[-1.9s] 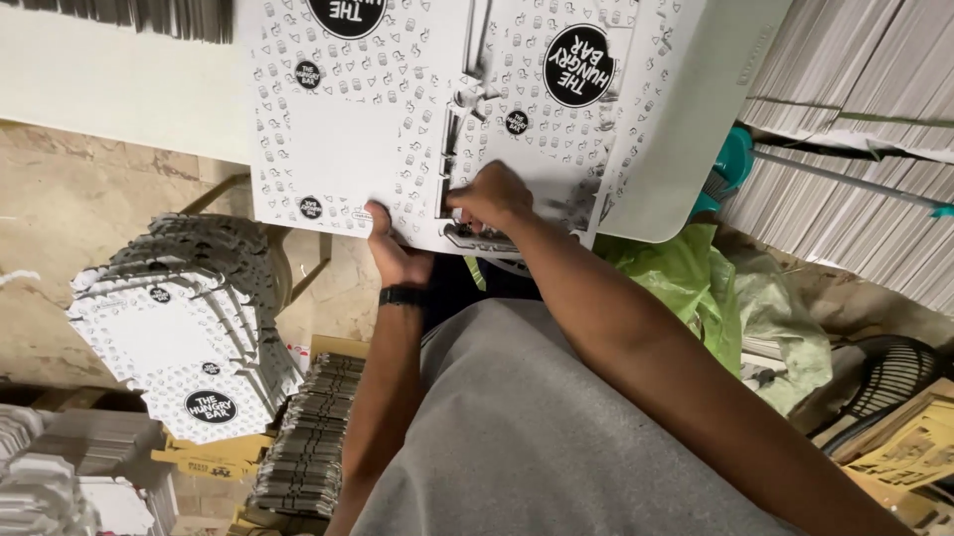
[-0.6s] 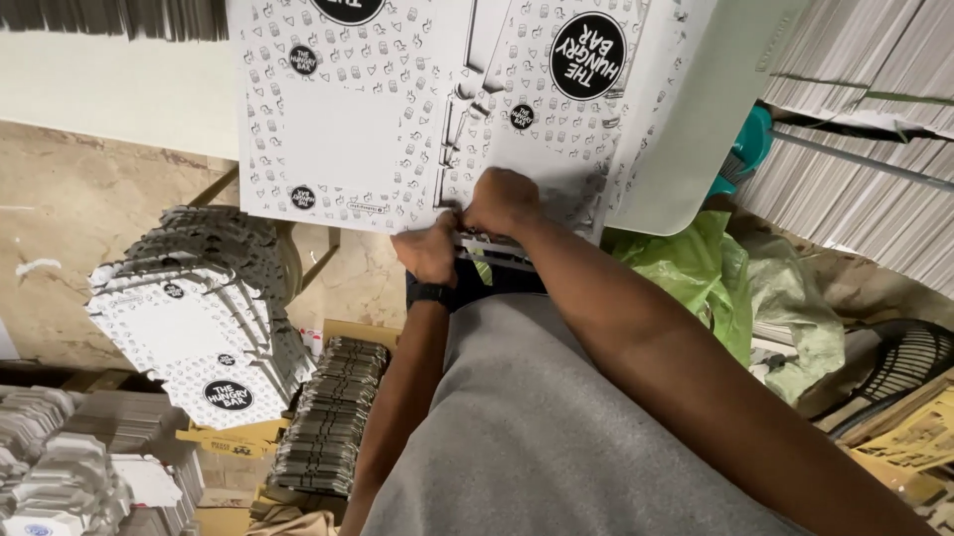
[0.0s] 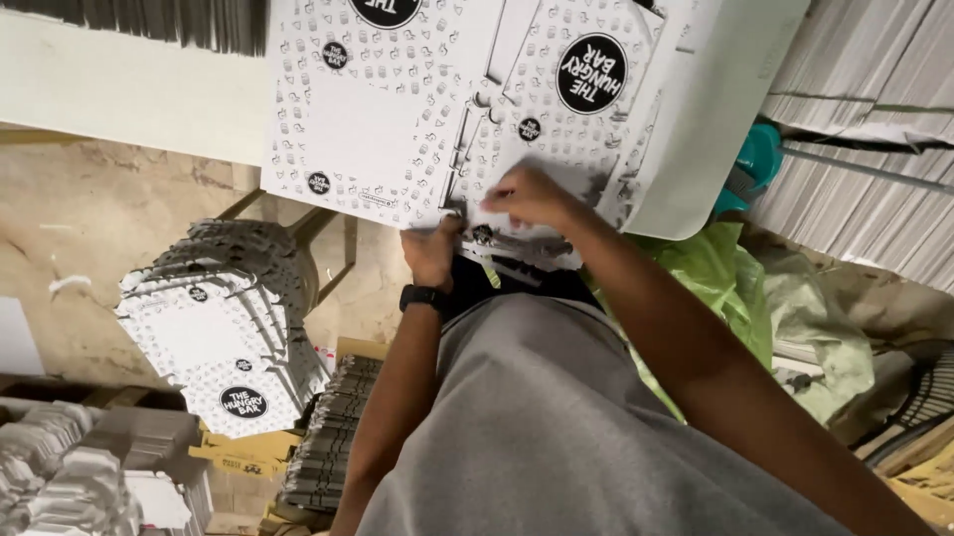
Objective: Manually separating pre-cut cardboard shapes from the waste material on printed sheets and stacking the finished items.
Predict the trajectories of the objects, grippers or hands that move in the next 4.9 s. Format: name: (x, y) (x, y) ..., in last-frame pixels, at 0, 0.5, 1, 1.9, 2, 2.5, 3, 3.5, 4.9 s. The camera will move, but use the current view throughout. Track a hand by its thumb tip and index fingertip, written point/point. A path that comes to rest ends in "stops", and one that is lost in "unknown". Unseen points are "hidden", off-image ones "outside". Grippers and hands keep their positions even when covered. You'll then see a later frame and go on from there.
stack of large printed die-cut cardboard sheets: (455, 107) (478, 93) (472, 87) (524, 114) (531, 106) (485, 81) (516, 165) (440, 168) (440, 168)
bundle of printed cardboard box blanks: (555, 127) (555, 127) (555, 127) (570, 165) (580, 163) (708, 183) (778, 267) (517, 230) (211, 363)
left hand: (463, 211)/(427, 205) (472, 250)/(422, 232) (520, 265)/(551, 230) (541, 241)/(528, 231) (544, 240)/(532, 236) (552, 217)/(543, 211) (651, 219)/(630, 132) (353, 391)/(334, 326) (318, 357)/(329, 358)
right hand: (486, 205)/(499, 208) (609, 237)/(629, 234) (613, 244)/(615, 241) (551, 241)/(554, 240) (569, 237)/(566, 244) (781, 266)/(768, 279) (901, 442)/(899, 455) (743, 277)/(750, 221) (543, 300)/(553, 292)

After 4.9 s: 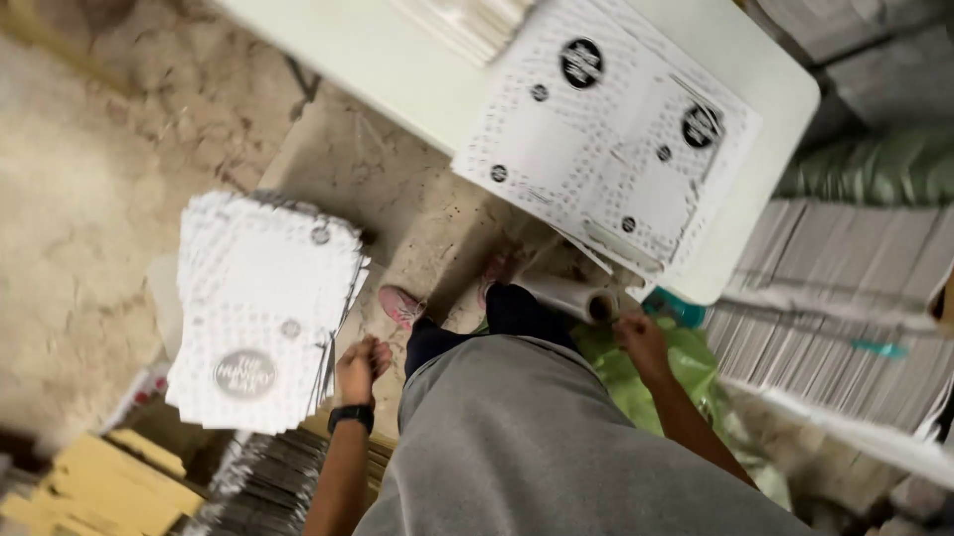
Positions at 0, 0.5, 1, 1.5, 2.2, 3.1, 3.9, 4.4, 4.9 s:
stack of large printed die-cut cardboard sheets: (604, 137) (619, 140) (601, 143) (616, 141) (612, 136) (616, 149) (604, 143) (613, 123) (622, 120)
left hand: (372, 334)/(378, 341) (475, 194)/(462, 133) (454, 197)/(442, 160) (471, 187)/(457, 152) (502, 185)/(473, 146) (529, 187)/(508, 201) (522, 197)/(506, 214) (547, 193)/(532, 206) (476, 166)/(450, 180)
right hand: (614, 317)/(616, 317) (659, 245)/(669, 231) (695, 213)/(704, 180) (710, 207)/(724, 179) (694, 209)/(703, 186) (717, 200)/(718, 175) (540, 199)/(532, 129) (538, 196)/(530, 129) (539, 191)/(543, 127)

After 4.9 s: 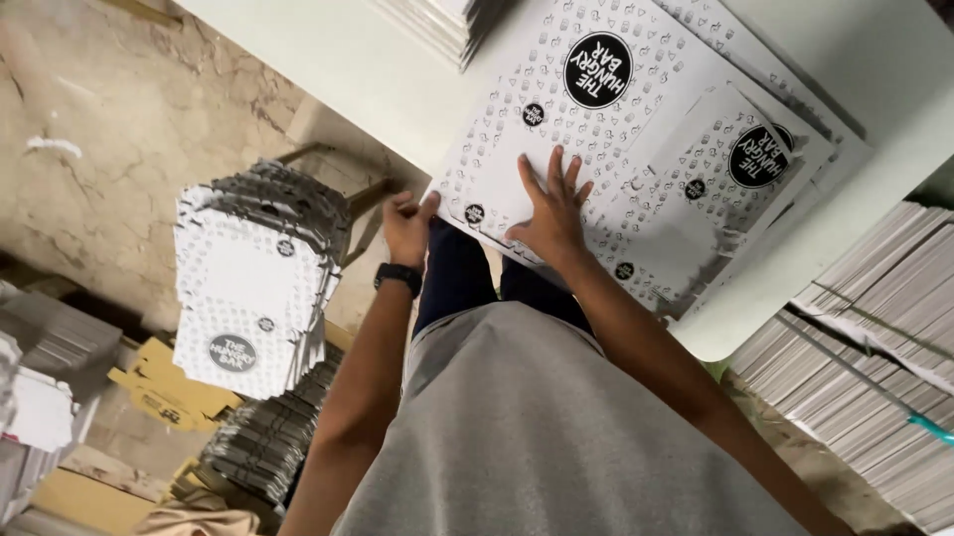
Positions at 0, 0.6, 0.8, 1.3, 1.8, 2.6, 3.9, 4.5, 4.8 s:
left hand: (439, 194)/(416, 199) (484, 146)/(461, 152) (488, 152)/(466, 150) (481, 155)/(459, 150) (477, 166)/(449, 160) (466, 168)/(447, 159) (469, 223)/(453, 223) (465, 219)/(454, 226) (464, 216)/(443, 222)
right hand: (509, 230)/(525, 153) (515, 175)/(515, 191) (475, 177)/(483, 201) (474, 172)/(478, 194) (465, 176)/(473, 195) (451, 174)/(467, 200) (457, 206)/(484, 227) stops

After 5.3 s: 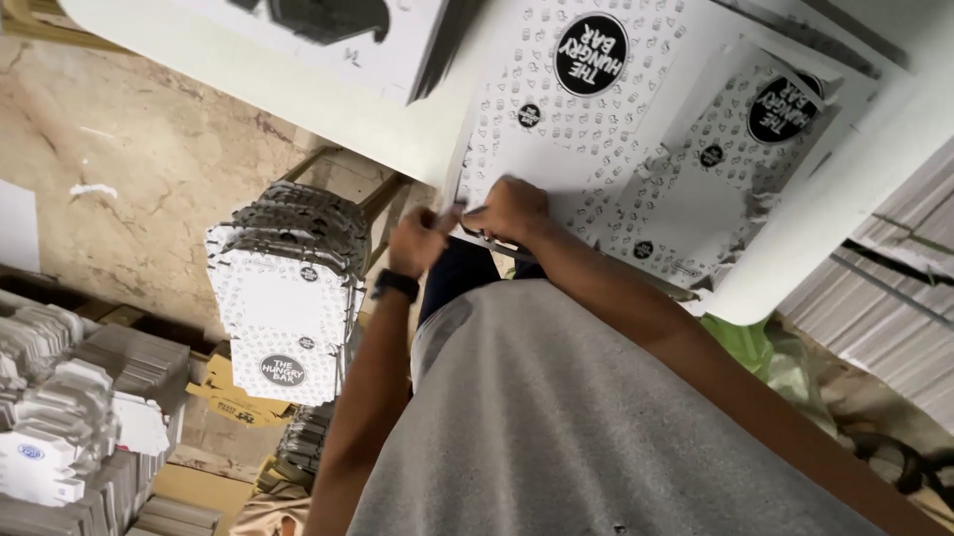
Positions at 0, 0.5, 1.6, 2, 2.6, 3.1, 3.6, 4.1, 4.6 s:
stack of large printed die-cut cardboard sheets: (641, 131) (640, 141) (672, 157) (677, 164) (673, 162) (673, 163) (676, 164) (675, 169) (682, 163)
left hand: (468, 221)/(445, 230) (483, 222)/(470, 238) (543, 113)/(508, 105) (567, 65)/(535, 64) (561, 54)/(523, 67) (562, 47)/(525, 61) (574, 61)/(541, 72) (590, 69)/(571, 80) (591, 77)/(573, 67)
right hand: (460, 217)/(491, 230) (486, 209)/(496, 218) (605, 117)/(600, 137) (562, 87)/(561, 120) (549, 83)/(555, 112) (545, 73)/(555, 109) (554, 69)/(557, 108) (567, 89)/(568, 117) (546, 144)/(549, 170)

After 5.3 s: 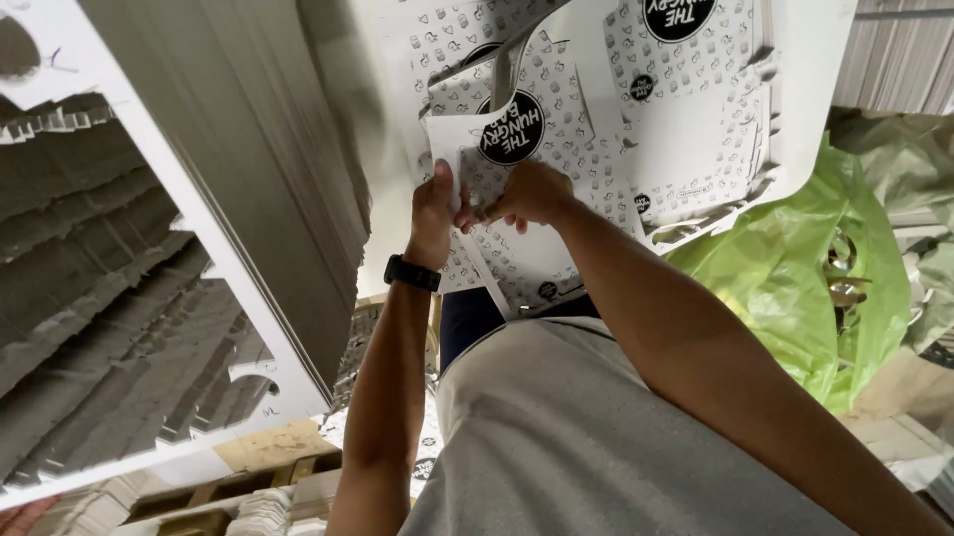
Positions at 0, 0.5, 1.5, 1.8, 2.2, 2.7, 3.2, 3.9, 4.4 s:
stack of large printed die-cut cardboard sheets: (604, 134) (607, 126) (612, 137) (617, 143) (624, 136) (647, 135) (677, 190) (735, 207) (602, 156)
left hand: (436, 161)/(471, 200) (499, 215)/(503, 225) (471, 170)/(413, 135) (601, 139)/(561, 75) (616, 181)/(557, 104) (617, 177)/(555, 99) (628, 152)/(565, 93) (605, 210)/(627, 146) (629, 254)/(595, 174)
right hand: (481, 219)/(507, 221) (485, 204)/(508, 215) (584, 89)/(605, 47) (583, 85)/(594, 59) (609, 131)/(603, 129) (683, 89)/(662, 161) (768, 149)/(716, 211) (790, 195)/(728, 240) (663, 238)/(645, 260)

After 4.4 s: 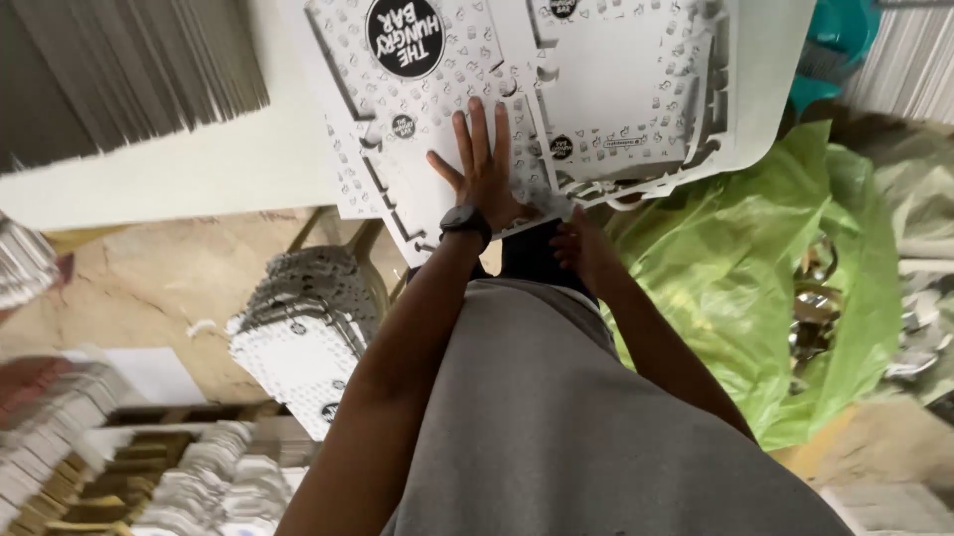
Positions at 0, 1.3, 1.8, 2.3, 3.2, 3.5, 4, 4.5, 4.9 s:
stack of large printed die-cut cardboard sheets: (522, 97) (518, 87) (522, 85) (520, 86) (526, 98) (534, 69) (536, 68) (545, 57) (536, 63)
left hand: (540, 212)/(497, 108) (522, 205)/(498, 117) (509, 205)/(505, 116) (498, 202)/(506, 127) (517, 202)/(507, 132) (522, 209)/(506, 112) (407, 186)/(379, 112) (396, 155)/(382, 102) (387, 153)/(382, 101)
right hand: (581, 200)/(560, 222) (547, 189)/(544, 214) (543, 200)/(557, 195) (542, 207)/(566, 185) (546, 225)/(549, 224) (568, 210)/(558, 209) (573, 216)/(576, 218) (651, 222)/(659, 219) (743, 152)/(743, 155)

